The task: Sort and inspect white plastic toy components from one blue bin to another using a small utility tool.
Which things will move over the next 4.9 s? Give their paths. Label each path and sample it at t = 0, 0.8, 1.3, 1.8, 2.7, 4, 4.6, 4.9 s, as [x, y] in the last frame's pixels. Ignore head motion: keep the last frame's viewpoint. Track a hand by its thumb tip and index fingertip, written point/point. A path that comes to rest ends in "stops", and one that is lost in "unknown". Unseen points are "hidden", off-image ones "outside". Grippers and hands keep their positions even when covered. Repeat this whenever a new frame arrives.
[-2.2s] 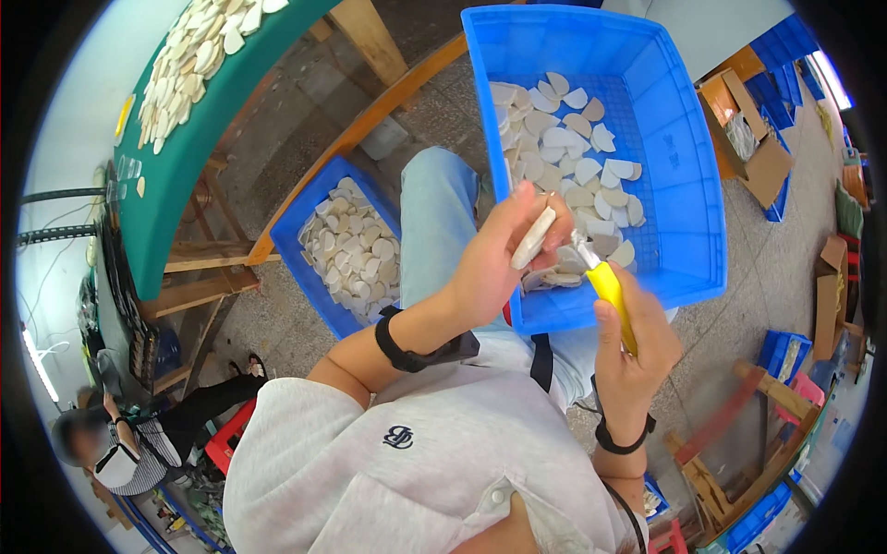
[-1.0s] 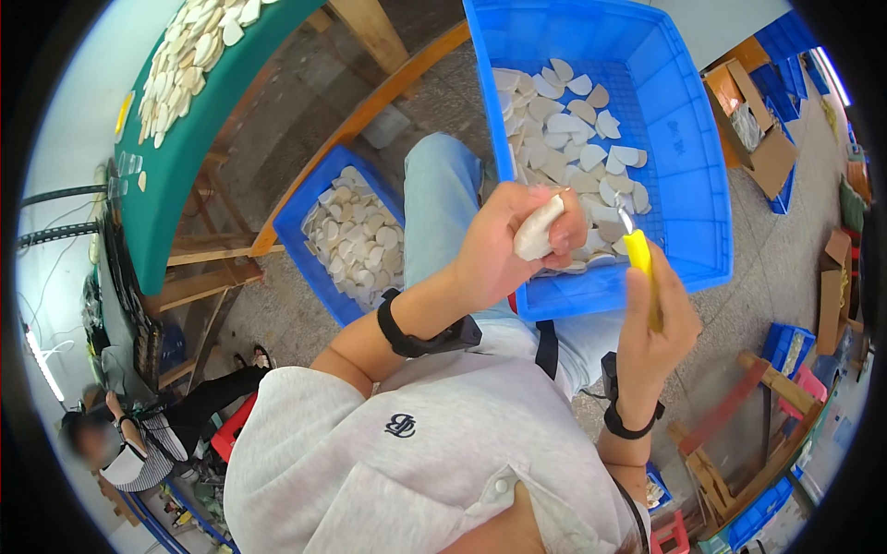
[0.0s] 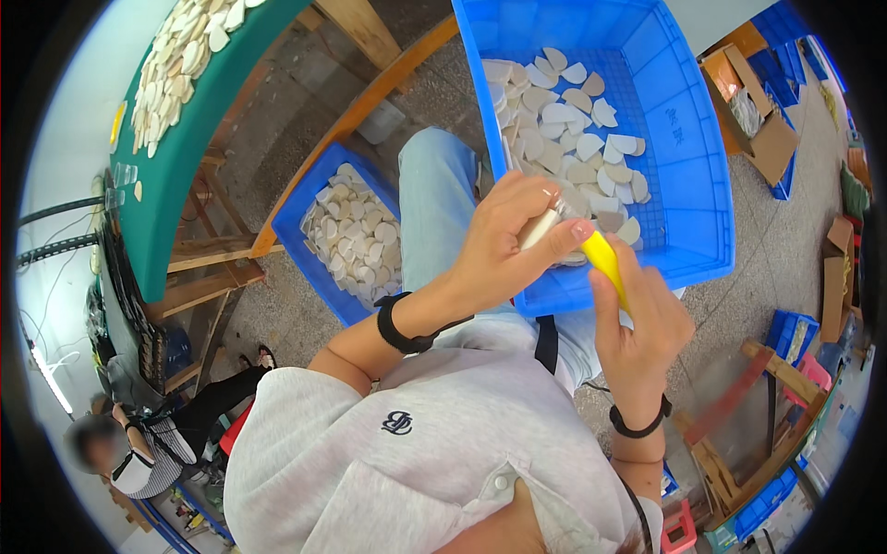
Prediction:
yellow utility knife: [600, 255] [615, 286] [691, 265] [684, 259] [621, 231] [660, 241] [672, 270] [661, 268]
white half-round plastic piece: [539, 230] [546, 284] [557, 283] [558, 265] hidden hidden hidden hidden
cream half-round plastic piece: hidden hidden hidden hidden hidden hidden [628, 236] [591, 231]
left hand: [585, 236]/[551, 232] [543, 179]/[557, 299] [565, 187]/[562, 300] [580, 200]/[562, 280] [183, 25]/[208, 20] [585, 204]/[583, 194] [643, 262]/[661, 239] [610, 261]/[620, 238]
right hand: [597, 273]/[617, 238] [593, 288]/[595, 256] [636, 269]/[637, 265] [646, 256]/[653, 247] [612, 230]/[621, 229] [652, 234]/[658, 230] [648, 271]/[644, 256] [647, 283]/[662, 256]

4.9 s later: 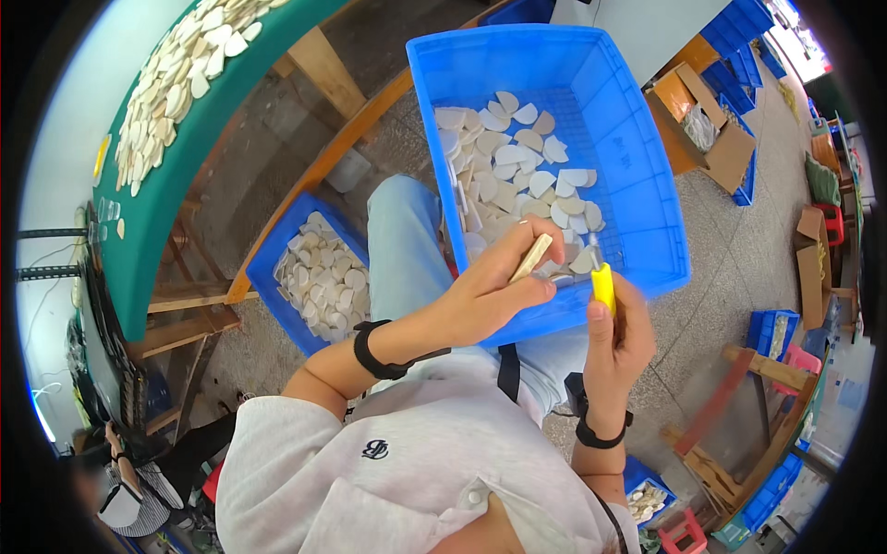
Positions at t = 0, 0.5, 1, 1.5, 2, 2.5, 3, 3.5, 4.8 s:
yellow utility knife: [603, 285] [563, 294] [551, 290] [589, 277] [551, 299] [554, 303] [548, 295] [585, 274] [549, 305]
cream half-round plastic piece: [531, 259] [518, 258] [505, 261] [488, 260] [507, 256] [510, 260] [505, 264] [493, 275] [512, 260]
left hand: [550, 284]/[559, 263] [548, 266]/[535, 257] [539, 260]/[521, 261] [495, 225]/[501, 262] [531, 274]/[525, 258] [534, 276]/[527, 262] [529, 272]/[515, 268] [503, 246]/[509, 282] [527, 278]/[532, 264]
right hand: [590, 301]/[603, 275] [564, 310]/[576, 277] [547, 309]/[569, 272] [581, 292]/[595, 260] [543, 313]/[558, 279] [546, 321]/[562, 284] [544, 314]/[561, 278] [583, 285]/[596, 257] [545, 326]/[563, 287]

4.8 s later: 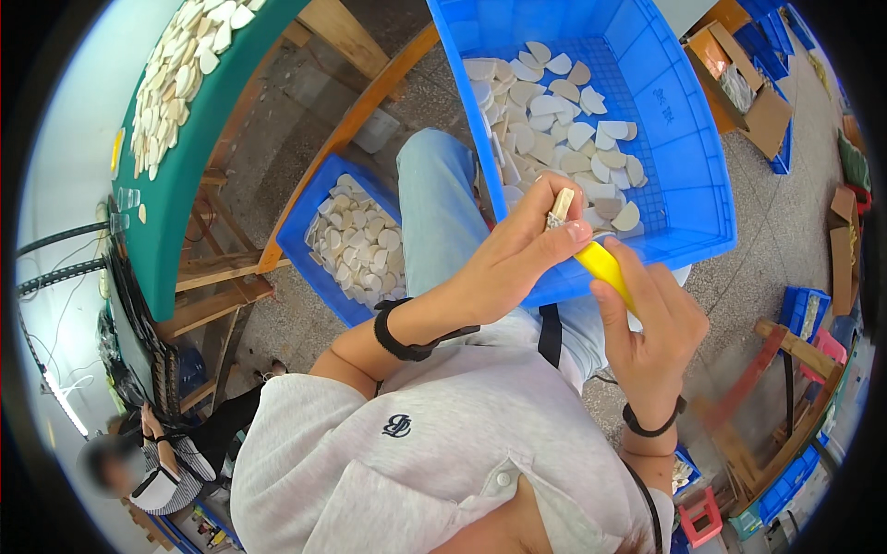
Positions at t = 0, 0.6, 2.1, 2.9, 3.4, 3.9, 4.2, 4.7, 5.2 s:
yellow utility knife: [599, 262] [601, 262] [607, 260] [637, 224] [621, 217] [605, 252] [600, 249] [598, 252] [595, 238]
cream half-round plastic piece: [559, 211] [558, 215] [555, 224] [530, 228] [527, 222] [552, 216] [550, 222] [545, 218] [537, 217]
left hand: [576, 230]/[580, 216] [586, 226]/[574, 223] [593, 228]/[572, 231] [532, 176]/[539, 228] [515, 144]/[537, 222] [585, 237]/[577, 217] [586, 227]/[566, 228] [587, 231]/[559, 229] [581, 224]/[551, 233]
right hand: [594, 286]/[615, 242] [598, 286]/[618, 242] [599, 283]/[620, 241] [637, 234]/[647, 219] [624, 228]/[632, 215] [595, 270]/[610, 229] [596, 270]/[613, 230] [591, 270]/[606, 231] [593, 259]/[609, 225]

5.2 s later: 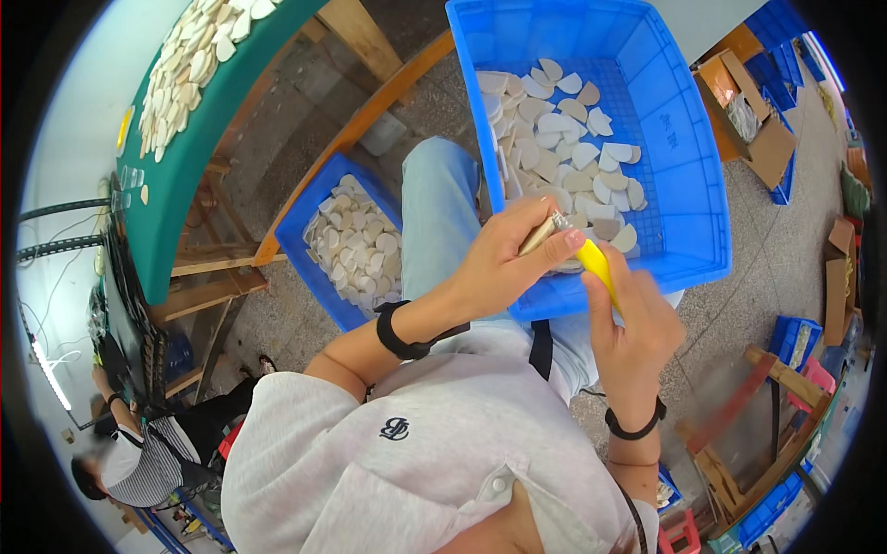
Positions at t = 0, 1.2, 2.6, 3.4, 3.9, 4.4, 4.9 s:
yellow utility knife: [592, 259] [611, 272] [593, 276] [614, 243] [594, 229] stops
cream half-round plastic piece: [538, 234] [553, 238] [542, 248] [522, 247] [516, 223] [377, 203] hidden
left hand: [579, 245]/[550, 251] [588, 257]/[569, 255] [583, 253]/[552, 255] [535, 194]/[530, 249] [510, 154]/[527, 220] [360, 191]/[369, 184] [245, 49]/[269, 36]
right hand: [589, 279]/[607, 247] [605, 288]/[621, 256] [586, 295]/[605, 258] [616, 253]/[622, 242] [595, 238]/[601, 230] stops

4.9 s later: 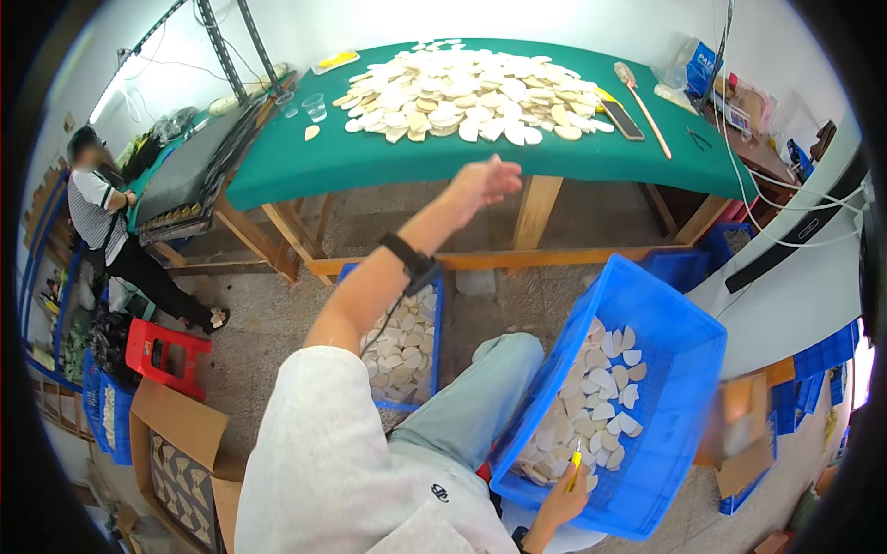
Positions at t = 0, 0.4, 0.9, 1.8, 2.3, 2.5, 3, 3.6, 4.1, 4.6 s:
yellow utility knife: [575, 463] [572, 460] [625, 488] [577, 408] [608, 471] [598, 489] [578, 477] [576, 476] [595, 479] [575, 480]
large blue plastic bin: [618, 397] [618, 397] [622, 419] [618, 406] [621, 416] stops
left hand: [498, 162]/[514, 169] [522, 317]/[536, 293] [547, 402]/[560, 347] [551, 412]/[563, 355] [567, 423]/[586, 396] [580, 465]/[596, 468] [567, 461]/[583, 447] [582, 460]/[568, 456] [588, 412]/[562, 450] [585, 462]/[576, 455]
right hand: [573, 468]/[580, 466] [568, 466]/[577, 463] [613, 483]/[617, 482] [566, 424]/[574, 431] [577, 472]/[576, 471] [570, 481]/[570, 479] [565, 485]/[593, 470] [564, 487]/[590, 470] [588, 486]/[611, 473] [564, 490]/[590, 472]

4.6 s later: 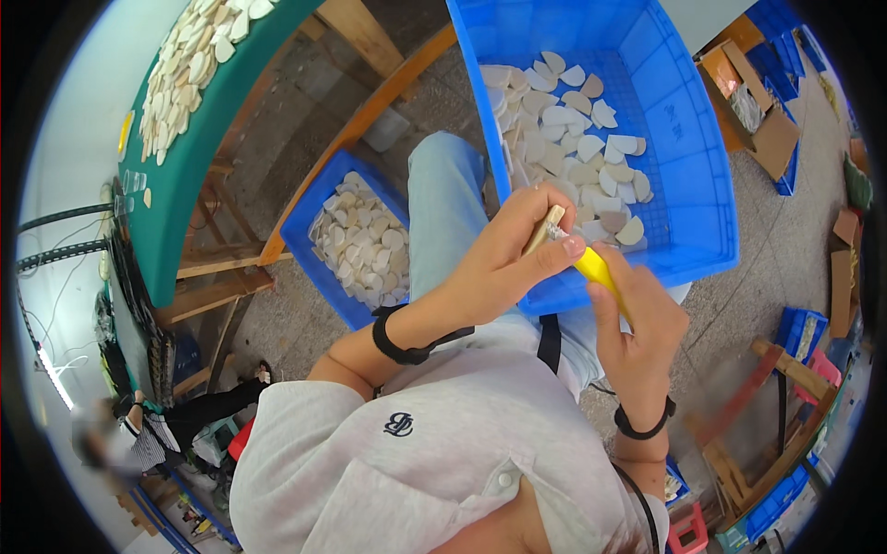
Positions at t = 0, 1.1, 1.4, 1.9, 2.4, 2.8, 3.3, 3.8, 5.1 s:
yellow utility knife: [592, 266] [597, 262] [599, 267] [596, 271] [630, 250] [602, 263] [585, 269] [603, 241] [622, 251]
cream half-round plastic piece: [545, 230] [547, 220] [547, 234] [540, 244] [519, 242] [524, 235] [537, 235] [530, 233] [522, 239]
left hand: [580, 241]/[567, 234] [558, 206]/[554, 233] [583, 257]/[562, 225] [582, 262]/[556, 232] [532, 197]/[534, 251] [511, 175]/[545, 240] [575, 244]/[556, 242] [569, 227]/[546, 250] [511, 163]/[541, 241]
right hand: [589, 286]/[603, 245] [601, 276]/[613, 242] [597, 286]/[613, 247] [594, 291]/[609, 251] [637, 266]/[642, 234] [603, 276]/[613, 243] [584, 290]/[597, 249] [595, 261]/[608, 228] [623, 265]/[630, 241]

